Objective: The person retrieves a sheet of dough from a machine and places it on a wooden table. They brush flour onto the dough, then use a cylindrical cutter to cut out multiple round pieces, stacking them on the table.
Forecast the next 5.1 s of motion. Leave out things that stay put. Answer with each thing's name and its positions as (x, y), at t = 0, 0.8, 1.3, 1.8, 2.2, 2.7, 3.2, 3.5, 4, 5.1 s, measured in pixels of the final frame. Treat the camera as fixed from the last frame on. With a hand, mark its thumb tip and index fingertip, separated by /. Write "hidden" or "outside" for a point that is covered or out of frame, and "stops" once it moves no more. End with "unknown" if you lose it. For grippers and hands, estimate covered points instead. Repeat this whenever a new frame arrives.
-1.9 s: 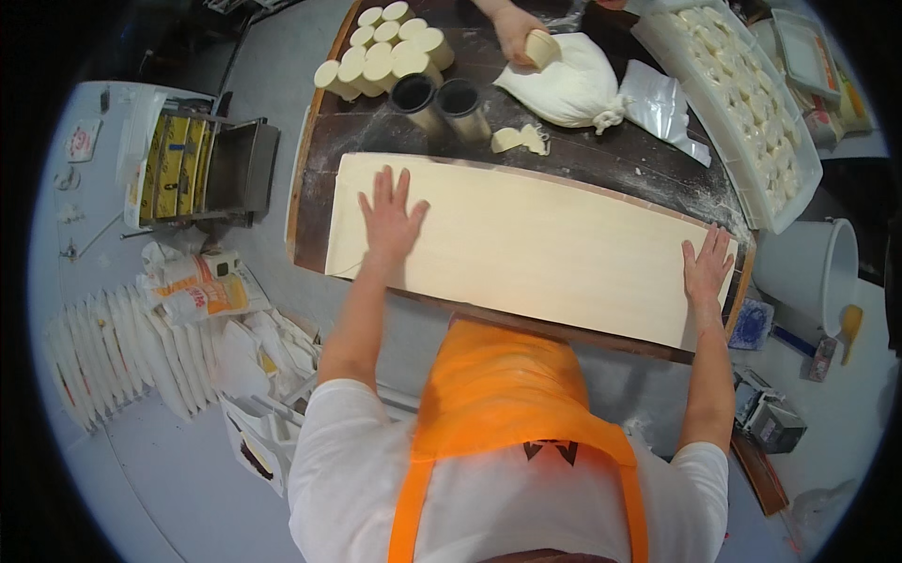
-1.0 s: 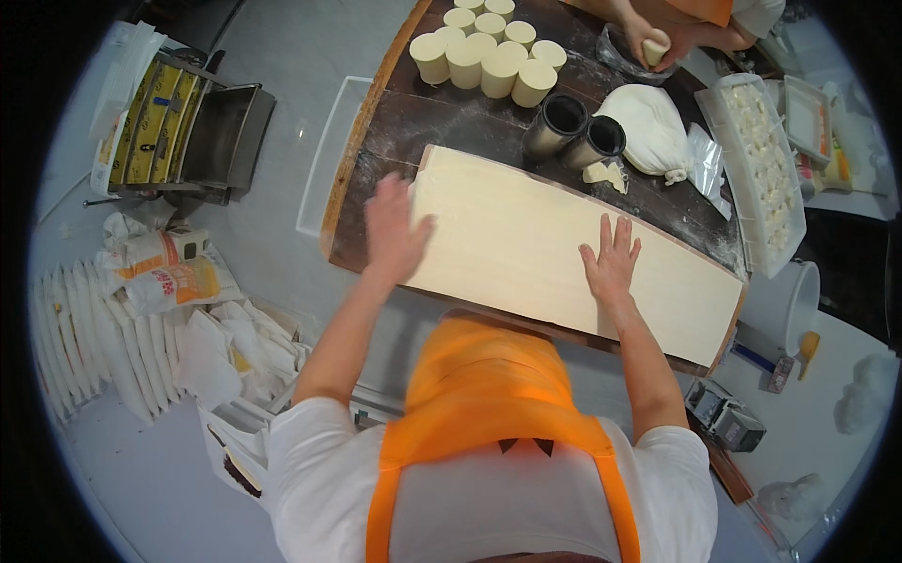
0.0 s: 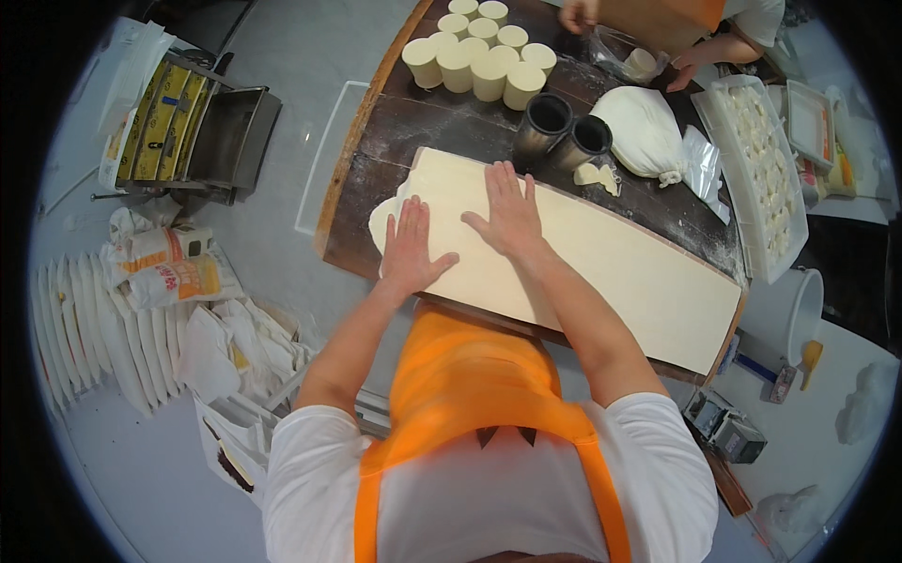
large steel cylindrical cutter: (540, 129) (540, 129) (540, 129) (540, 129) (540, 129) (540, 129) (538, 135) (511, 158) (434, 181) (542, 131)
small steel cylindrical cutter: (581, 142) (581, 142) (581, 142) (584, 147) (714, 214) (709, 225) stops
left hand: (453, 255)/(423, 202) (456, 275)/(447, 219) (465, 222)/(445, 167) (474, 211)/(458, 162) (470, 207)/(453, 157) (485, 205)/(465, 157) (441, 228)/(442, 180) (439, 189)/(444, 142) (430, 186)/(436, 177) (446, 187)/(444, 170)
right hand: (466, 217)/(492, 169) (468, 237)/(504, 201) (481, 235)/(524, 204) (588, 155)/(619, 125) (706, 206)/(733, 199) (618, 138)/(654, 106) (541, 137)/(565, 97) (523, 179)/(563, 134) (423, 210)/(448, 157) (538, 133)/(578, 106)

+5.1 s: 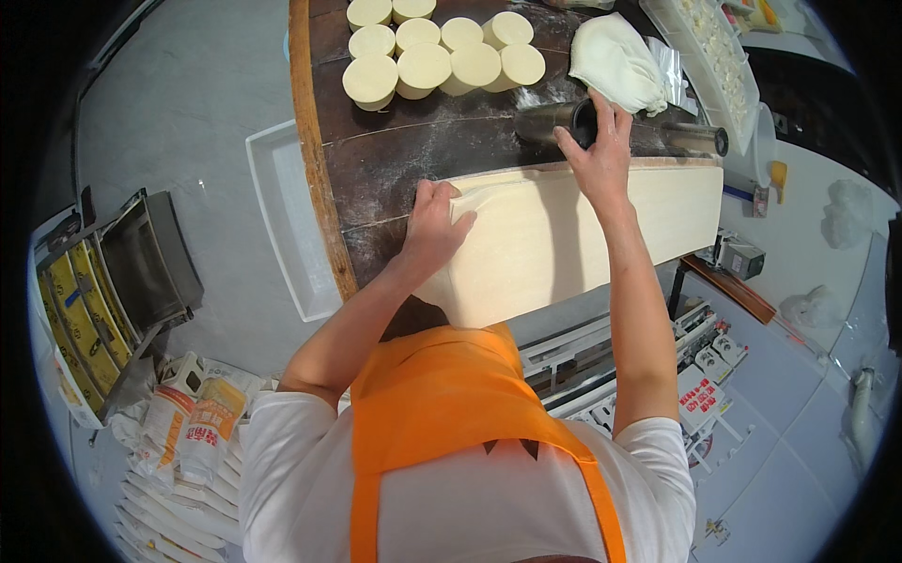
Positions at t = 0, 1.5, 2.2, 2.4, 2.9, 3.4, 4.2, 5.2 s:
large steel cylindrical cutter: (558, 124) (565, 115) (565, 115) (565, 115) (565, 115) (569, 112) (502, 228) (500, 225)
left hand: (472, 216)/(454, 196) (489, 222)/(486, 189) (469, 200)/(461, 182) (475, 200)/(469, 174) (496, 239)/(484, 180) (492, 235)/(474, 176) (444, 181)/(450, 176) (435, 171)/(447, 170)
right hand: (560, 131)/(595, 90) (564, 276)/(556, 274) (571, 277)/(560, 272) (556, 284)/(544, 281) (531, 308)/(524, 314) (563, 133)/(601, 93) (502, 264)/(498, 219) (500, 260)/(488, 213)

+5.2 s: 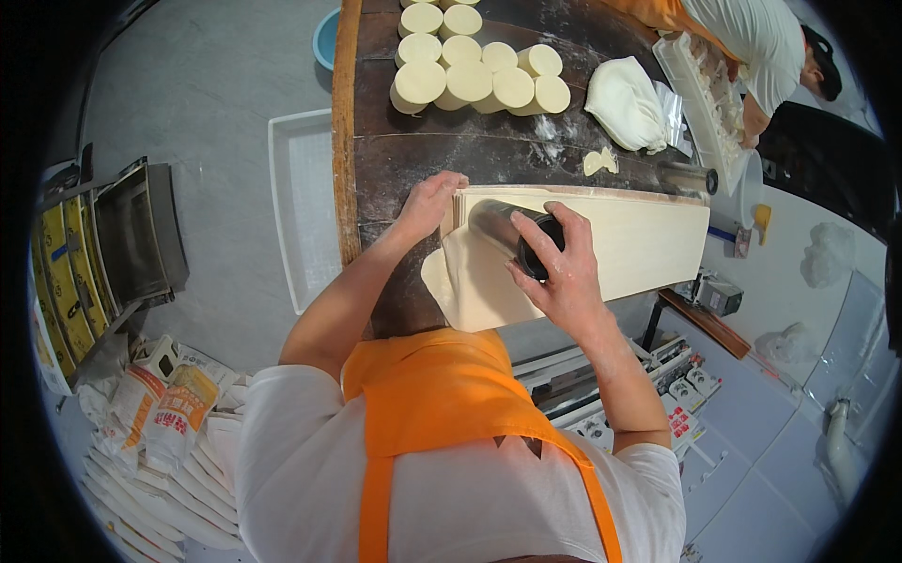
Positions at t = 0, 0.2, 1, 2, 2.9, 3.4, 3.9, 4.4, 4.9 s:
large steel cylindrical cutter: (517, 234) (517, 233) (518, 233) (492, 224) (440, 224) (616, 211) (605, 160) stops
stack of round dough wrappers: hidden hidden hidden hidden hidden (454, 233) (527, 270) (548, 269) (606, 296)
left hand: (454, 180)/(463, 181) (462, 190)/(467, 185) (473, 203)/(474, 191) (445, 222)/(451, 213) (401, 180)/(410, 183) (410, 193)/(445, 196) (505, 241)/(508, 229) (532, 243)/(530, 230) (597, 286)/(574, 252)
right hand: (517, 264)/(516, 218) (518, 264)/(515, 218) (524, 266)/(510, 222) (491, 240)/(502, 227) (438, 244)/(439, 205) (612, 216)/(645, 176) (569, 241)/(585, 217) (613, 233)/(621, 221) (614, 260)/(584, 249)

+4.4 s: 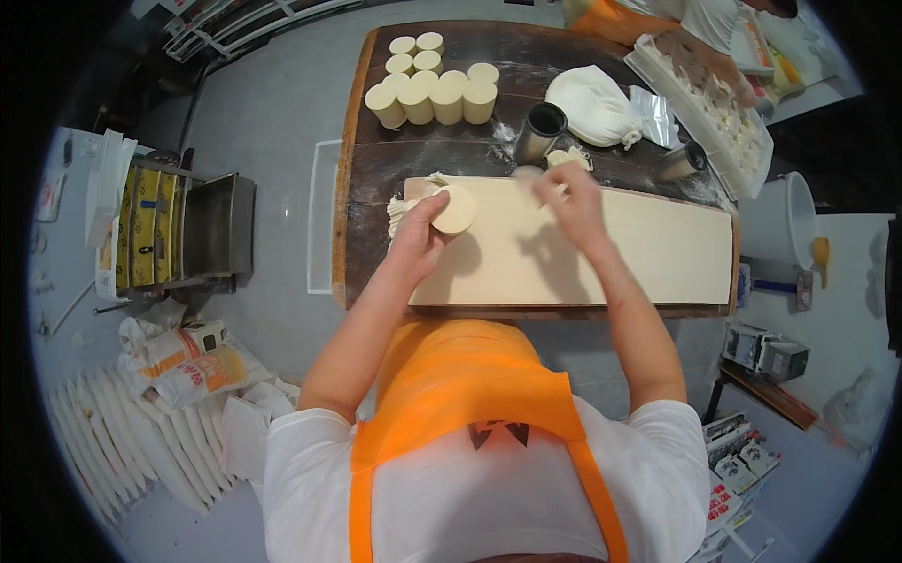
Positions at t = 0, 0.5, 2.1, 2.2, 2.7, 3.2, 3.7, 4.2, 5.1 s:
large steel cylindrical cutter: (538, 135) (538, 135) (538, 135) (538, 135) (538, 135) (538, 135) (538, 135) (534, 135) (511, 236)
stack of round dough wrappers: (451, 210) (502, 226) (391, 190) (374, 169) (376, 159) (370, 136) (363, 130) stops
left hand: (443, 192)/(453, 190) (500, 224)/(486, 201) (386, 201)/(383, 192) (359, 194)/(366, 194) (360, 167)/(363, 168) (371, 149)/(366, 142) (377, 158)/(372, 142) (437, 244)/(443, 220) (415, 193)/(402, 194)
right hand: (537, 188)/(548, 178) (527, 204)/(498, 199) (402, 188)/(397, 188) (381, 166)/(381, 167) (389, 165)/(410, 155) (377, 144)/(388, 148) (438, 154)/(453, 160) (532, 138)/(550, 107) (494, 263)/(525, 218)

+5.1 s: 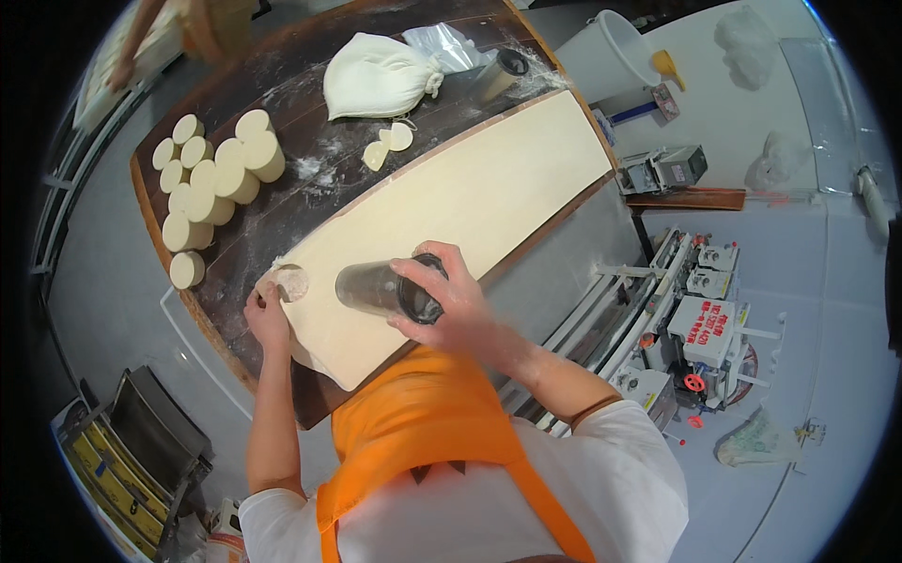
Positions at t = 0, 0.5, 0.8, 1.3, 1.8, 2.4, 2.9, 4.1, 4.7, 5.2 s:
large steel cylindrical cutter: (390, 289) (454, 248) (470, 251) (504, 255) (415, 275) (411, 269) (410, 269) (390, 271) (231, 286) (197, 289)
left hand: (270, 284)/(261, 290) (290, 281)/(287, 284) (334, 253)/(321, 260) (370, 192)/(352, 189) (370, 291)/(375, 256) (369, 273)/(376, 259) (372, 279)/(377, 258) (355, 267)/(352, 275) (226, 286)/(235, 271) (230, 293)/(225, 284)
right hand: (394, 323)/(392, 266) (470, 277)/(480, 220) (485, 273)/(501, 221) (517, 280)/(533, 233) (428, 307)/(411, 264) (423, 293)/(412, 246) (415, 296)/(409, 247) (396, 283)/(386, 254) (215, 317)/(185, 295) (185, 322)/(155, 305)

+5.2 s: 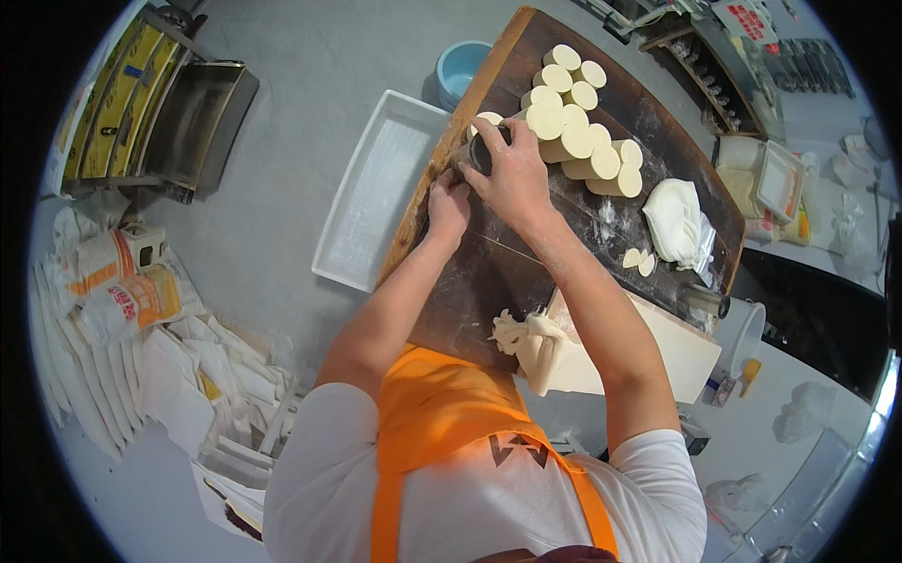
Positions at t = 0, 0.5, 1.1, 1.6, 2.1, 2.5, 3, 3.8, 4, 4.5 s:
large steel cylindrical cutter: (479, 155) (657, 321) (598, 382) (600, 382) (590, 371) (580, 364) (565, 330) (465, 198) (462, 195) (646, 322)
ragged dough trimmings: (521, 335) (521, 335) (521, 336) (519, 303) (516, 301) (498, 303) (497, 332) stops
left hand: (466, 182)/(465, 170) (540, 343)/(562, 302) (546, 326)/(554, 329) (536, 340)/(550, 333) (531, 340)/(545, 331) (518, 354)/(532, 337) (547, 290)/(534, 300) (452, 217)/(452, 203) (444, 212)/(444, 194) (541, 324)/(539, 300)
right hand: (469, 165)/(477, 121) (656, 337)/(695, 307) (586, 396)/(616, 373) (586, 399)/(610, 374) (581, 392)/(590, 381) (573, 377)/(583, 367) (574, 343)/(601, 325) (458, 227)/(461, 180) (454, 221)/(458, 170) (646, 334)/(684, 304)

